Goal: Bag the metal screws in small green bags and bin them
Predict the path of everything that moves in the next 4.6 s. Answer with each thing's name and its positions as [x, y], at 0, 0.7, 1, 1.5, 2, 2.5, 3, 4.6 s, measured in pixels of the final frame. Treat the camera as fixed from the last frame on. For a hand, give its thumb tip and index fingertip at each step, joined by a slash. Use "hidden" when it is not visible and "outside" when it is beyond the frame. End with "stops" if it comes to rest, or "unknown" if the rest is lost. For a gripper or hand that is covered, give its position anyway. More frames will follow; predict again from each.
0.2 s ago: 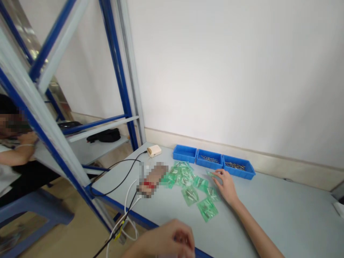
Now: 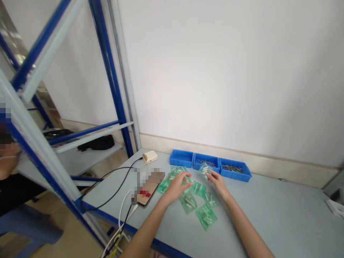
small green bag of screws: [205, 171] [201, 177] [200, 180] [181, 152] [180, 154] [180, 157] [180, 157] hidden
small green bag of screws: [199, 189] [199, 189] [199, 189] [199, 189] [199, 189] [199, 178] [198, 178] [188, 158]
small green bag of screws: [210, 199] [210, 199] [210, 199] [210, 199] [210, 199] [210, 199] [210, 199] [204, 180]
left hand: [193, 188]/[193, 182] [198, 176]/[197, 177] [197, 178]/[195, 180] [179, 151]/[179, 152] [181, 155]/[181, 155] [198, 175]/[197, 176] [195, 174]/[200, 176] unknown
right hand: [206, 175]/[205, 177] [205, 177]/[204, 175] [203, 177]/[202, 178] [205, 193]/[204, 186] [204, 191]/[202, 184] [204, 180]/[207, 182] [205, 178]/[203, 178] [206, 180]/[206, 177]

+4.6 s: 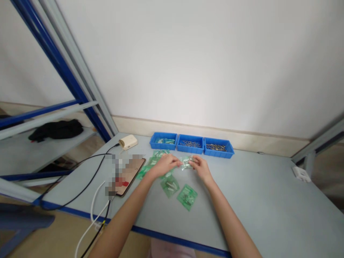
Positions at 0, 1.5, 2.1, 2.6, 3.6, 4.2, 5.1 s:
small green bag of screws: [185, 163] [159, 136] hidden hidden hidden hidden hidden
small green bag of screws: [187, 196] [187, 199] [187, 200] [187, 173] [178, 158] [167, 139] hidden
small green bag of screws: [170, 186] [170, 186] [170, 186] [170, 186] [170, 186] [168, 190] [176, 175]
right hand: [188, 163]/[188, 159] [188, 192]/[189, 186] [190, 198]/[189, 188] [189, 171]/[191, 167] [185, 166]/[184, 164] [175, 192]/[174, 181] [183, 176]/[180, 168]

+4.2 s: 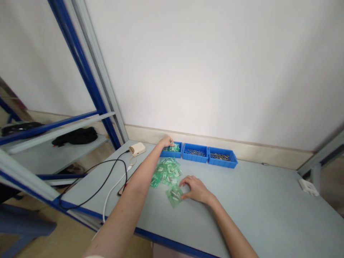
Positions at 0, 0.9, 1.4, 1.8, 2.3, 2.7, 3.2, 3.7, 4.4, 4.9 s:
small green bag of screws: [175, 195] [182, 182] [186, 173] [185, 172] [182, 163] hidden hidden hidden hidden hidden
small green bag of screws: hidden hidden hidden hidden hidden [179, 177] [179, 177] [183, 174] [176, 154] [163, 146]
left hand: [174, 147]/[174, 145] [182, 171]/[175, 176] [185, 173]/[183, 169] [184, 175]/[184, 176] [180, 162]/[178, 162] unknown
right hand: [181, 198]/[180, 187] [189, 182]/[186, 175] [191, 175]/[189, 170] [192, 172]/[190, 169] [192, 169]/[191, 166] [183, 182]/[179, 173] [184, 177]/[183, 176] [185, 176]/[185, 174] [188, 170]/[188, 165] [181, 182]/[177, 182]

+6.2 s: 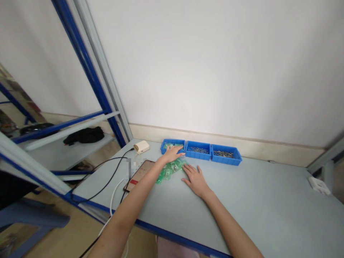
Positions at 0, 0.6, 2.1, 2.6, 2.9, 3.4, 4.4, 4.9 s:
small green bag of screws: hidden [187, 170] [169, 145] [169, 146] hidden hidden hidden hidden
small green bag of screws: hidden hidden hidden hidden hidden hidden [187, 169] [167, 144]
left hand: [184, 153]/[185, 148] [185, 170]/[185, 164] [168, 139]/[166, 136] [167, 143]/[165, 140] [175, 165]/[173, 162] [174, 171]/[176, 161] [186, 167]/[183, 169] [166, 139]/[164, 137]
right hand: [183, 178]/[181, 167] [191, 168]/[189, 167] [185, 178]/[181, 178] [185, 178]/[181, 179] [185, 179]/[181, 179] [185, 177]/[182, 176] [191, 166]/[189, 164] [186, 174]/[183, 173]

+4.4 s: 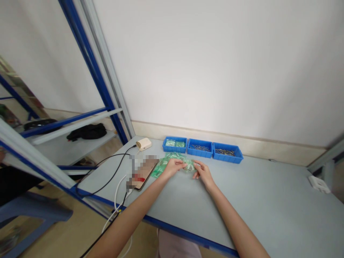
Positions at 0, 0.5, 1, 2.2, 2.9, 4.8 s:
small green bag of screws: [189, 166] [169, 141] [170, 142] hidden hidden hidden
small green bag of screws: hidden hidden hidden [188, 164] [171, 145] [171, 143]
small green bag of screws: hidden [181, 157] [181, 157] [181, 157] [181, 157] [188, 160]
left hand: [188, 164]/[185, 166] [168, 136]/[167, 134] [168, 139]/[166, 135] [187, 165]/[187, 164] [172, 146]/[170, 147] [185, 162]/[187, 161]
right hand: [193, 163]/[191, 161] [188, 170]/[185, 169] [188, 171]/[184, 171] [192, 166]/[191, 165] [191, 165]/[187, 167] [192, 165]/[192, 159]

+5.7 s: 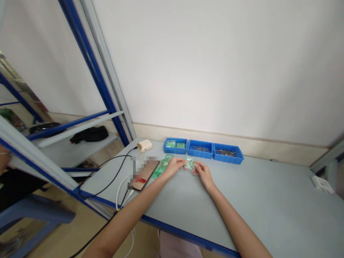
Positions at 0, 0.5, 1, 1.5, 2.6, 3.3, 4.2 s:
small green bag of screws: [189, 165] [181, 144] [181, 145] hidden hidden hidden hidden
small green bag of screws: hidden [169, 171] [169, 171] hidden [190, 162] [181, 149] [183, 145]
left hand: [187, 161]/[187, 166] [180, 142]/[181, 143] [179, 146]/[176, 146] [172, 168]/[174, 168] [188, 163]/[186, 156] [179, 150]/[179, 150] [181, 145]/[182, 144]
right hand: [194, 164]/[192, 164] [189, 170]/[186, 172] [188, 173]/[184, 174] [188, 174]/[184, 175] [194, 164]/[193, 161] [192, 168]/[190, 165] [189, 170]/[186, 170]

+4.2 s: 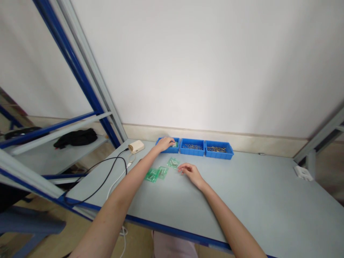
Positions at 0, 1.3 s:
small green bag of screws: [173, 163] [176, 175]
left hand: [173, 145]/[174, 144] [178, 180]/[181, 170]
right hand: [181, 169]/[178, 169] [184, 175]/[176, 172]

